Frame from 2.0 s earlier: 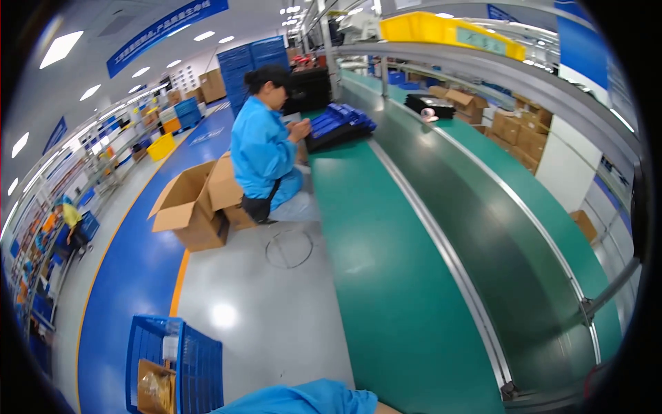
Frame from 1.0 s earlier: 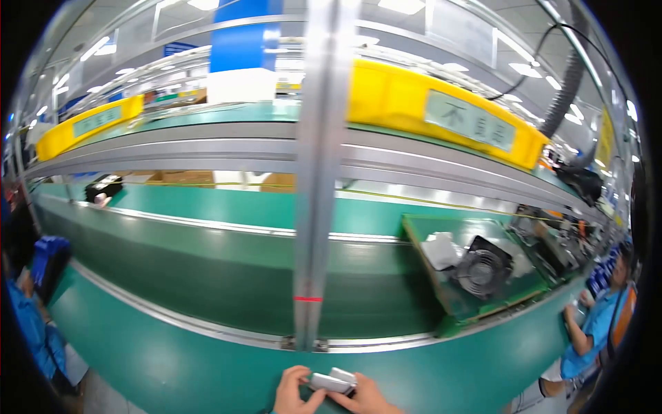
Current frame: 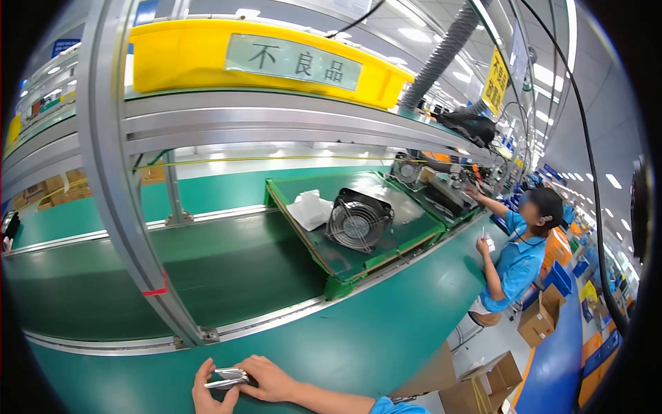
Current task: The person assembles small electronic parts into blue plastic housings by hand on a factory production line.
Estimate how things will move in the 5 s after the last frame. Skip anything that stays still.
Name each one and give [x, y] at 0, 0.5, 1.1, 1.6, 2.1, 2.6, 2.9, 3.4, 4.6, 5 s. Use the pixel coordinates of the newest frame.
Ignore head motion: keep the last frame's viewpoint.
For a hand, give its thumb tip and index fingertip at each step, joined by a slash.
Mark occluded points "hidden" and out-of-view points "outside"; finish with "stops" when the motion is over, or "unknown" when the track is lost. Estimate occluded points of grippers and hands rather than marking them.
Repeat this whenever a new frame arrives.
stack of white adhesive pad sheets: [227, 379] [225, 380] [220, 372] [218, 373] [218, 371] [216, 377] [215, 373] [210, 375] [239, 372] [239, 371]
left hand: [236, 392]/[210, 363] [234, 392]/[214, 367] [223, 383]/[205, 362] [225, 387]/[213, 370] [224, 386]/[209, 367] [225, 388]/[212, 370] [224, 386]/[207, 364] [221, 388]/[200, 364] [248, 394]/[214, 365] [246, 393]/[214, 364]
right hand: [240, 384]/[235, 366] [239, 386]/[234, 368] [235, 385]/[232, 371] [232, 384]/[232, 371] [232, 384]/[232, 373] [231, 390]/[230, 374] [228, 386]/[226, 371] [225, 387]/[226, 372] [247, 383]/[250, 367] [245, 381]/[247, 365]

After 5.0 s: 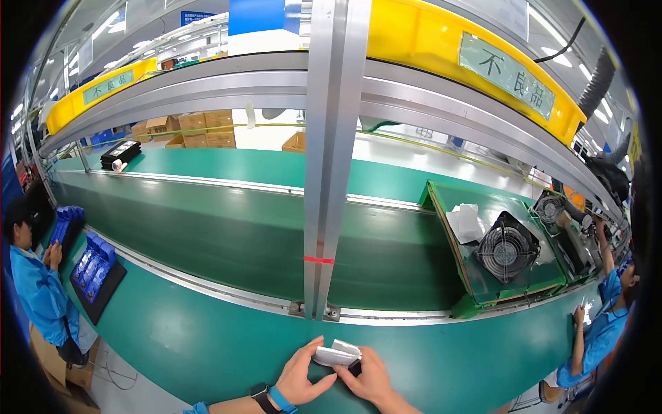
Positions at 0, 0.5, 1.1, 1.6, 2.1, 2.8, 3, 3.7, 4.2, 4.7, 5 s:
stack of white adhesive pad sheets: [338, 355] [347, 357] [345, 357] [357, 345] [355, 346] [318, 362] [280, 384] [434, 387] [441, 397] [367, 390] [356, 383]
black tray with three blue plastic housings: [96, 275] [96, 275] [96, 275] [96, 275] [96, 272] [123, 295] [169, 326] [348, 397] [352, 392] stops
left hand: [333, 377]/[319, 340] [339, 375]/[325, 342] [340, 375]/[325, 340] [241, 327]/[214, 298] [112, 307]/[97, 311] [137, 343]/[133, 344] [195, 386]/[190, 382] outside outside [360, 401]/[370, 390] [348, 391]/[357, 377]
right hand: [338, 365]/[349, 352] [346, 369]/[358, 355] [347, 366]/[357, 348] [354, 357]/[360, 345] [354, 360]/[359, 351] [319, 374]/[320, 361] [286, 398]/[276, 387] [440, 392]/[433, 393] [447, 402]/[440, 398] [388, 402]/[383, 401] [368, 407]/[371, 403]

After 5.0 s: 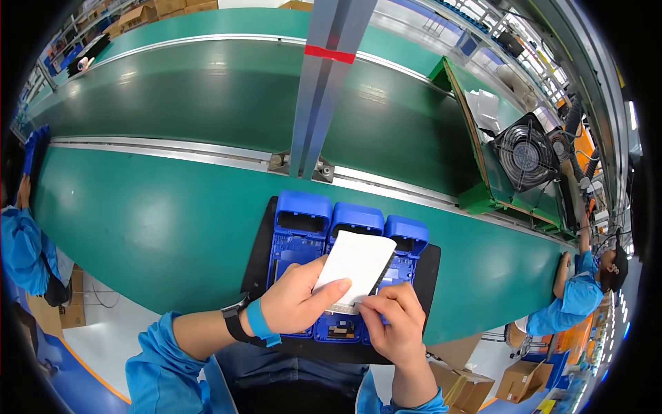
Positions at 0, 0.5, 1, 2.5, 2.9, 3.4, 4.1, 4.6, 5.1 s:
stack of white adhesive pad sheets: [354, 271] [356, 270] [340, 257] [339, 239] [340, 240] [340, 241] [344, 240] [342, 240] [351, 251]
left hand: [345, 283]/[354, 262] [344, 290]/[338, 283] [336, 263]/[344, 253] [332, 256]/[334, 248] [332, 257]/[334, 248] [334, 260]/[331, 254] [333, 262]/[337, 241] [334, 260]/[332, 253] [336, 267]/[327, 266]
right hand: [365, 306]/[370, 302] [355, 307]/[356, 301] [368, 309]/[372, 310] [392, 320]/[390, 314] [394, 321]/[391, 314] [397, 322]/[395, 317] [403, 331]/[400, 325] [402, 330]/[402, 322] [366, 296]/[365, 291]

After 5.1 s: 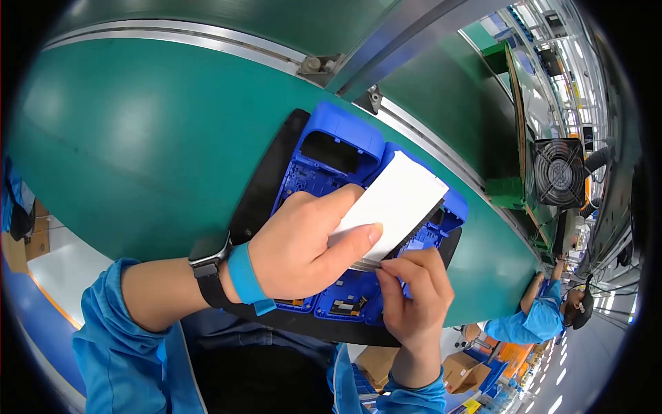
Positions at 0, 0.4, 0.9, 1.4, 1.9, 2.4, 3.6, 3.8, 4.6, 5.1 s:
stack of white adhesive pad sheets: [391, 210] [388, 203] [390, 171] [393, 175] [395, 178] [396, 180] [400, 180] [403, 195] [406, 202] [397, 199]
left hand: [377, 231]/[358, 224] [378, 223]/[361, 219] [370, 197]/[363, 184] [378, 201]/[363, 195] [379, 206]/[361, 199] [377, 208]/[356, 206] [381, 207]/[359, 205] [382, 221]/[359, 216] [385, 232]/[361, 227] [382, 214]/[364, 213]
right hand: [386, 268]/[393, 265] [380, 262]/[384, 262] [360, 288]/[366, 282] [355, 285]/[357, 279] [357, 286]/[356, 273] [361, 295]/[364, 287] [368, 296]/[371, 287] [404, 280]/[412, 277] [378, 262]/[383, 256] [379, 262]/[385, 263]

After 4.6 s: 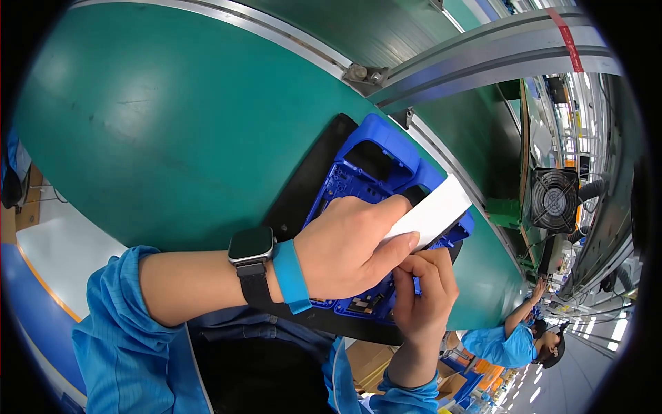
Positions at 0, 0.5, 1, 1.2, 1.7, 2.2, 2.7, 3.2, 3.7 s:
stack of white adhesive pad sheets: [429, 214] [423, 211] [350, 98] [356, 101] [361, 104] [363, 106] [371, 108] [372, 108] [361, 107]
left hand: [414, 239]/[390, 233] [414, 224]/[393, 220] [340, 109]/[337, 105] [347, 113]/[336, 120] [354, 121]/[340, 126] [356, 123]/[340, 128] [363, 126]/[342, 130] [362, 126]/[346, 130] [352, 124]/[355, 113]
right hand: [394, 265]/[403, 260] [397, 265]/[405, 266] [331, 263]/[329, 263] [331, 259]/[327, 259] [332, 261]/[329, 259] [333, 267]/[333, 261] [339, 283]/[342, 275] [336, 282]/[340, 273] [394, 291]/[403, 283]

